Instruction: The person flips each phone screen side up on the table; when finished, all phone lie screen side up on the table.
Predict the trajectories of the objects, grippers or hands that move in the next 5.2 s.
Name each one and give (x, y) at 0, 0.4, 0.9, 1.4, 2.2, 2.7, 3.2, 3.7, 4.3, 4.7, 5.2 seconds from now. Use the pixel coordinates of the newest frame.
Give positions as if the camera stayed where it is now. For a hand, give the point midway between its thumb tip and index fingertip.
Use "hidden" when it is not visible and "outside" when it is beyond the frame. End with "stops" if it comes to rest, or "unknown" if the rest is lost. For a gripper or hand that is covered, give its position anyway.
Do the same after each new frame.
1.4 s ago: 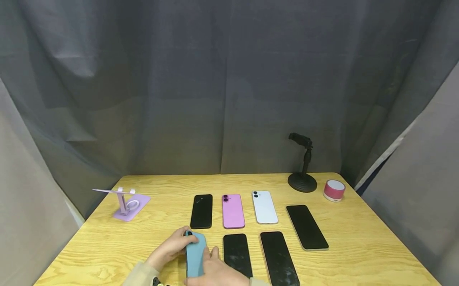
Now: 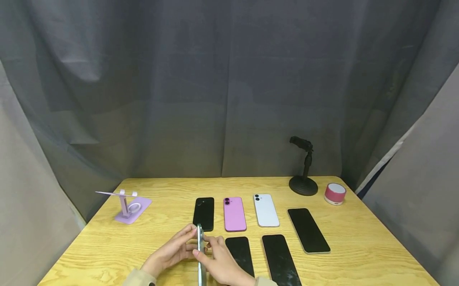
left hand: (205, 231) (207, 237) (203, 239) (197, 236) (197, 242) (197, 246) stops
right hand: (206, 241) (206, 239) (207, 244) (210, 255) (212, 250) (211, 263) stops

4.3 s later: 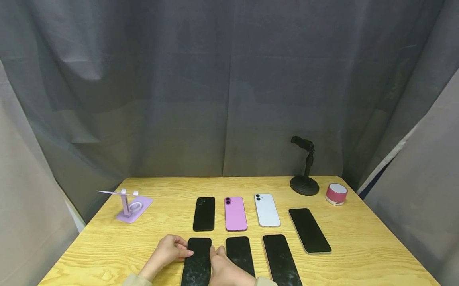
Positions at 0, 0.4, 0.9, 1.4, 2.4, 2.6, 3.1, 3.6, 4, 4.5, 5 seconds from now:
teal smartphone: (196, 263) (196, 264) (206, 258) stops
left hand: (198, 248) (197, 248) (198, 246) (209, 229) (253, 206) (255, 206) (262, 209) (267, 207) (265, 203) (263, 200) (264, 198)
right hand: (214, 263) (214, 263) (214, 264) (229, 240) (275, 220) (274, 218) (273, 219) (272, 220) (272, 222) (274, 226) (271, 222)

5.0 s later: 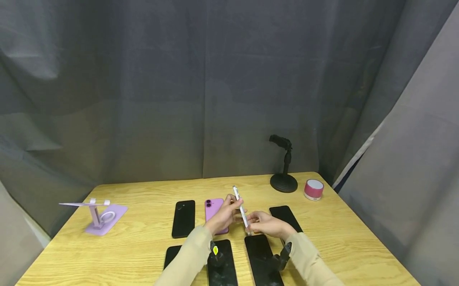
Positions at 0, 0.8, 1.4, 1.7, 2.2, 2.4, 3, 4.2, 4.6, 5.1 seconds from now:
left hand: (245, 199) (245, 199) (242, 200) (241, 197) (245, 206) (246, 212) (245, 217) stops
right hand: (252, 223) (256, 209) (261, 210) (260, 211) (260, 218) (261, 220) (260, 225) (265, 227) (261, 223) (262, 220)

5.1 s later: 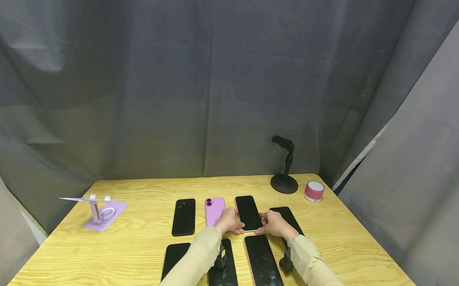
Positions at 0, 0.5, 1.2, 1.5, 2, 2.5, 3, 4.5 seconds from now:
left hand: (248, 216) (248, 216) (247, 216) (244, 211) (221, 203) (219, 202) (219, 200) (216, 203)
right hand: (263, 220) (262, 220) (262, 219) (264, 217) (236, 221) (230, 229) (228, 228) (224, 219)

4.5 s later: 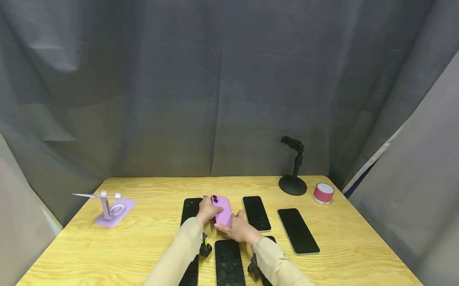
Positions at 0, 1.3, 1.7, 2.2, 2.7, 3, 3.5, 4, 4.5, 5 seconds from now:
right hand: (232, 219) (230, 214) (232, 218) (235, 210) (237, 208) (237, 213) (237, 217) (238, 221) stops

